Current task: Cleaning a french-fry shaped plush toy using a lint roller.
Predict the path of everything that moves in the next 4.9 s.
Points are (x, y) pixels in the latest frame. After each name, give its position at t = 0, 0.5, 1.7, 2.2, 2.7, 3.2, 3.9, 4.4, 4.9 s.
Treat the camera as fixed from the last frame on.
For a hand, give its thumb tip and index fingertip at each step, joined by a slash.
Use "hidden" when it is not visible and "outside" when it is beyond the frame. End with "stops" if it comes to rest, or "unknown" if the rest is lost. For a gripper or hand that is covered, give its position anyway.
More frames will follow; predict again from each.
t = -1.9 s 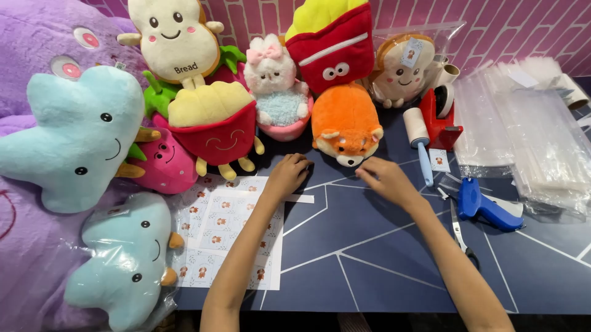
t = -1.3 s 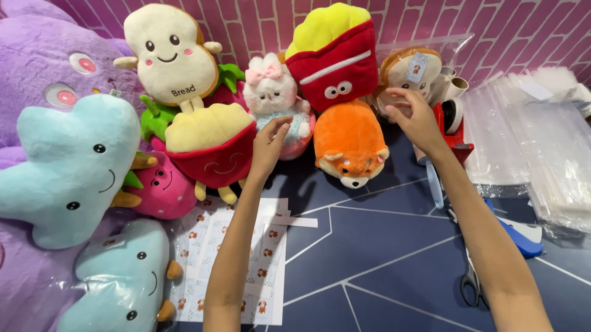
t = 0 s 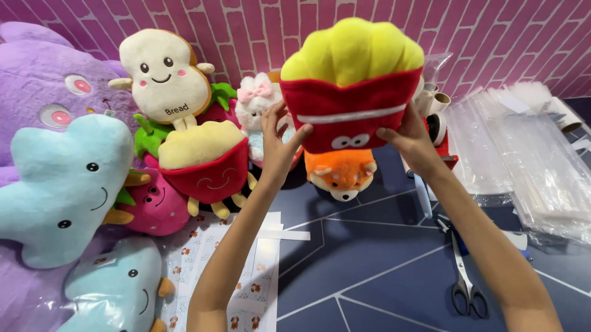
red french-fry plush with white zipper stripe: (353, 88) (331, 182) (329, 190) (328, 189) (317, 173) (324, 171) (322, 168) (323, 170) (327, 173)
lint roller with light blue handle: (420, 187) (420, 187) (420, 187) (420, 187) (420, 187) (420, 187) (420, 187) (416, 134) (409, 132)
left hand: (312, 127)/(286, 96) (308, 188)/(304, 174) (304, 189)/(291, 172) (299, 189)/(290, 172) (291, 184)/(277, 165) (312, 204)/(279, 160) (306, 200)/(288, 171) stops
right hand: (370, 134)/(387, 86) (349, 203)/(364, 171) (362, 180)/(366, 157) (360, 185)/(364, 159) (351, 194)/(359, 163) (352, 192)/(364, 160) (393, 175)/(390, 163) (411, 155)/(423, 147) (411, 158)/(412, 156)

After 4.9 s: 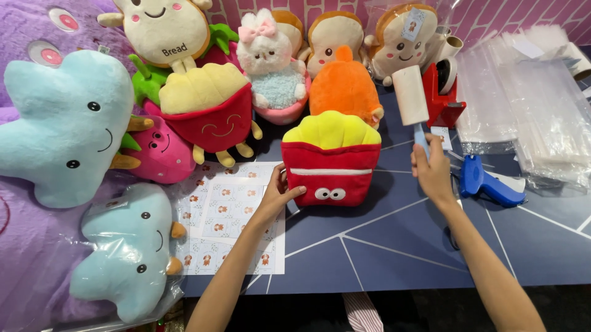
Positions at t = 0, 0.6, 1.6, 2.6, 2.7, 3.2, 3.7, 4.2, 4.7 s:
red french-fry plush with white zipper stripe: (331, 160) (315, 171) (287, 190) (290, 178) stops
lint roller with light blue handle: (416, 115) (350, 157) (325, 170) (327, 164) (323, 168) (335, 160) (336, 160) (328, 165) (323, 171)
left hand: (309, 190)/(294, 162) (284, 174)/(275, 153) (259, 166)/(250, 170) (291, 182)/(259, 151) (291, 183)/(260, 151) (290, 182)/(261, 151) (289, 181)/(261, 150) (285, 191)/(255, 153) (283, 189)/(255, 155)
right hand: (418, 143)/(418, 141) (369, 181)/(371, 170) (345, 193)/(342, 184) (343, 190)/(341, 179) (343, 193)/(341, 184) (351, 185)/(349, 175) (351, 186)/(349, 176) (346, 191)/(346, 180) (342, 197)/(341, 185)

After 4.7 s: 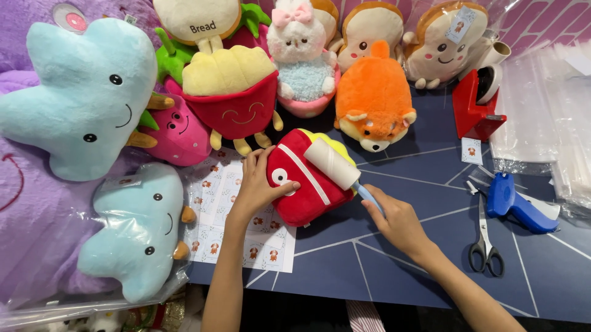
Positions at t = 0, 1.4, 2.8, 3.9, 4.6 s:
lint roller with light blue handle: (345, 174) (364, 178) (364, 180) (348, 186) (361, 163)
left hand: (300, 188)/(274, 147) (302, 186)/(276, 148) (308, 191)/(283, 148) stops
right hand: (361, 203)/(361, 190) (379, 205)/(380, 192) (379, 206)/(376, 195) (362, 213)/(361, 199) (372, 188)/(371, 178)

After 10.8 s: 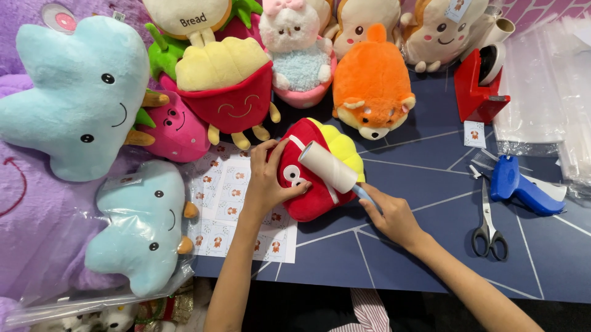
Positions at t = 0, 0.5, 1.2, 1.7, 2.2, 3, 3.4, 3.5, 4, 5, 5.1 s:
lint roller with light blue handle: (342, 177) (344, 174) (364, 157) (362, 159) (362, 160) (364, 160) (354, 167) (371, 156) (368, 156) (358, 162) (343, 178)
right hand: (358, 200)/(356, 185) (362, 197)/(361, 183) (375, 183)/(375, 172) (374, 185)/(374, 173) (376, 188)/(375, 176) (380, 186)/(379, 174) (374, 191)/(371, 180) (384, 182)/(382, 172) (382, 184)/(382, 173) (375, 190)/(374, 178) (363, 199)/(358, 186)

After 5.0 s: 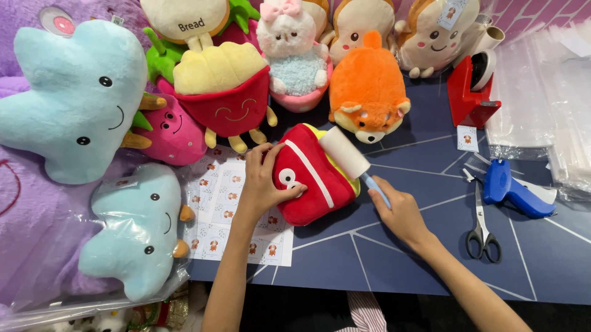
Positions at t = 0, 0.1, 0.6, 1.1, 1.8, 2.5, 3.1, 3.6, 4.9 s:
lint roller with light blue handle: (355, 165) (339, 181) (335, 186) (335, 184) (360, 161) (344, 175) (360, 161) (360, 161) (348, 169)
right hand: (371, 192)/(370, 181) (359, 202)/(354, 189) (355, 205)/(349, 191) (357, 204)/(351, 190) (374, 188)/(372, 176) (361, 197)/(357, 183) (375, 187)/(373, 176) (374, 187)/(373, 177) (365, 194)/(362, 181)

